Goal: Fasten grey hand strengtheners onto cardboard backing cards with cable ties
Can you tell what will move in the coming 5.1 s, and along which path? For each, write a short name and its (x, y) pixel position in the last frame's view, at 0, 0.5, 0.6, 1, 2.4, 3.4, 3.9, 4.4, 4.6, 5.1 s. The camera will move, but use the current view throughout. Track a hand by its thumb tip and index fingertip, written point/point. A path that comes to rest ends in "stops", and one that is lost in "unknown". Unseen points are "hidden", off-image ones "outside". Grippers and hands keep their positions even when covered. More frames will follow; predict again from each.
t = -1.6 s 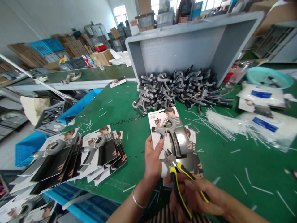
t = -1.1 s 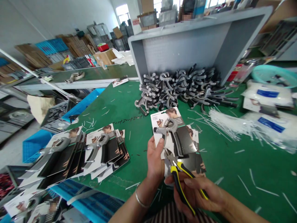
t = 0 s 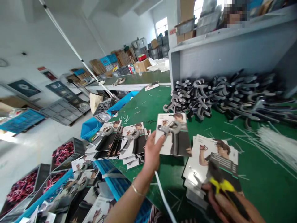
yellow and black cutting pliers: (222, 188) outside outside outside stops
backing card with attached hand strengthener: (173, 134) (136, 137) (131, 138) stops
printed cardboard backing card: (213, 164) (213, 164) (213, 164) (211, 165) (187, 157) (197, 167) (196, 180) (196, 180) (196, 178) (195, 174)
white cable tie: hidden hidden hidden (257, 134) (194, 154) (204, 159) (204, 167) (202, 169) (201, 167) (198, 170)
right hand: (210, 200)/(198, 190) outside (291, 216)/(296, 199) (237, 137)/(240, 134) (191, 154)/(189, 155) (202, 159)/(200, 160) (203, 168)/(198, 168) (203, 168)/(199, 168) (203, 167)/(200, 167) (207, 169)/(198, 169)

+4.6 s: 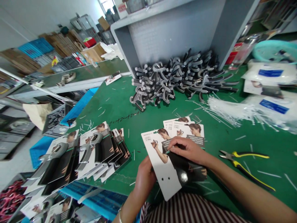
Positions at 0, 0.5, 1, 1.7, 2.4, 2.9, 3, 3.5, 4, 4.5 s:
printed cardboard backing card: (166, 162) (164, 159) (161, 154) (183, 147) (183, 151) (176, 161) (175, 161) (178, 158) (171, 148) (169, 148)
white cable tie: (170, 149) (168, 153) (165, 151) (184, 149) (180, 146) hidden hidden hidden hidden hidden
white cable tie: hidden hidden hidden (214, 110) (211, 110) (185, 134) (180, 135) (169, 139) (186, 121) (170, 130)
left hand: (160, 165)/(165, 158) (163, 162)/(167, 162) (152, 151)/(151, 143) (170, 139)/(167, 133) (163, 147)/(163, 144) (170, 146)/(173, 144) (167, 146)/(171, 144) (163, 144)/(163, 142) (157, 141)/(157, 141) (155, 140)/(156, 139)
right hand: (171, 148)/(169, 149) (174, 149)/(167, 153) (165, 152)/(165, 153) (214, 117)/(214, 118) (213, 117)/(209, 110) (181, 137)/(178, 141) (178, 138)/(175, 142) (172, 135)/(171, 138) (179, 127)/(178, 124) (163, 130)/(162, 131)

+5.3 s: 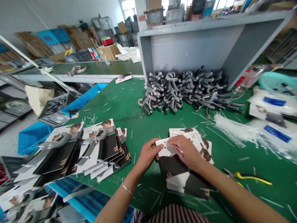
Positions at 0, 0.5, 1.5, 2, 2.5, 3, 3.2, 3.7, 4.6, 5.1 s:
printed cardboard backing card: (177, 157) (182, 156) (180, 162) (181, 165) (177, 173) (181, 175) (184, 164) (188, 157) (195, 161) (195, 161)
grey hand strengthener: hidden hidden hidden hidden hidden hidden hidden (175, 104) (175, 140) (185, 147)
white cable tie: (176, 147) (180, 134) (168, 141) (169, 141) (164, 157) (167, 151) (165, 156) (189, 176) hidden hidden
left hand: (164, 145)/(164, 143) (160, 142)/(164, 143) (166, 153)/(169, 149) (168, 155)/(169, 154) (158, 155)/(158, 145) (169, 150)/(168, 145) (163, 147)/(164, 145) (173, 166)/(170, 157) (170, 143)/(166, 136) (176, 140)/(178, 140)
right hand: (172, 144)/(168, 144) (171, 139)/(171, 140) (169, 142)/(167, 143) (170, 142)/(168, 143) (165, 168)/(163, 155) (169, 157)/(167, 157) (193, 135)/(188, 134) (173, 110)/(175, 105) (183, 159)/(176, 143) (201, 159)/(198, 154)

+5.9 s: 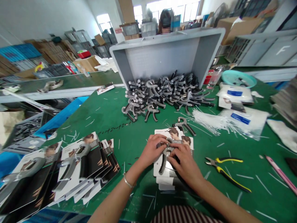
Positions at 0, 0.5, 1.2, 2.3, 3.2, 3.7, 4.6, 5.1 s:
grey hand strengthener: (169, 150) (169, 151) (170, 152) (171, 152) (170, 153) (171, 151) (170, 156) (169, 158)
left hand: (167, 145)/(170, 144) (170, 149)/(171, 148) (170, 150)/(172, 149) (169, 149)/(171, 149) (169, 150)/(171, 151) (172, 158)/(173, 161) (164, 176)/(163, 175) (161, 173)/(166, 170)
right hand: (170, 156)/(170, 158) (173, 150)/(173, 153) (173, 153)/(172, 159) (172, 154)/(171, 160) (171, 150)/(171, 156) (174, 151)/(168, 146) (171, 174)/(172, 177) (171, 173)/(170, 176)

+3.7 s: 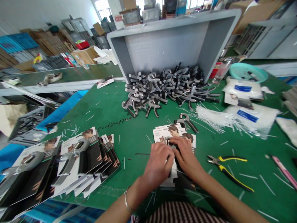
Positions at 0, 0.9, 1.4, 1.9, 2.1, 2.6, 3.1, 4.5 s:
grey hand strengthener: (172, 149) (170, 155) (168, 157) (168, 156) (168, 156) (168, 156) (168, 156) (169, 153)
left hand: (173, 156)/(174, 159) (164, 173)/(163, 172) (161, 171)/(166, 169) (164, 170)/(166, 168) (165, 170)/(167, 169) (164, 170)/(164, 168) (163, 170)/(164, 174) (165, 160)/(161, 150)
right hand: (175, 149)/(169, 143) (171, 173)/(173, 175) (171, 171)/(171, 174) (170, 171)/(173, 174) (169, 171)/(173, 174) (168, 171)/(171, 173) (168, 170)/(167, 169) (227, 174)/(228, 157)

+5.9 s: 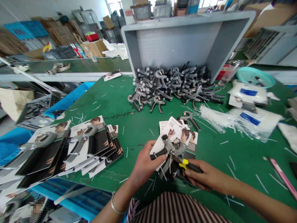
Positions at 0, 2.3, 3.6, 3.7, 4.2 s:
yellow and black cutting pliers: (186, 164) (197, 150) stops
printed cardboard backing card: (171, 146) (69, 144) stops
grey hand strengthener: (172, 148) (69, 138) stops
printed cardboard backing card: (189, 147) (189, 147) (147, 148) (146, 148) (149, 144)
white cable tie: hidden hidden (163, 127) (161, 130) (165, 134)
left hand: (164, 155)/(160, 145) (132, 144)/(131, 134) (145, 153)/(144, 156) (142, 151)/(144, 154) (146, 144)/(148, 143)
right hand: (185, 172)/(185, 175) (202, 146)/(202, 141) (158, 129)/(159, 130) (158, 131)/(159, 132) (162, 134)/(161, 134)

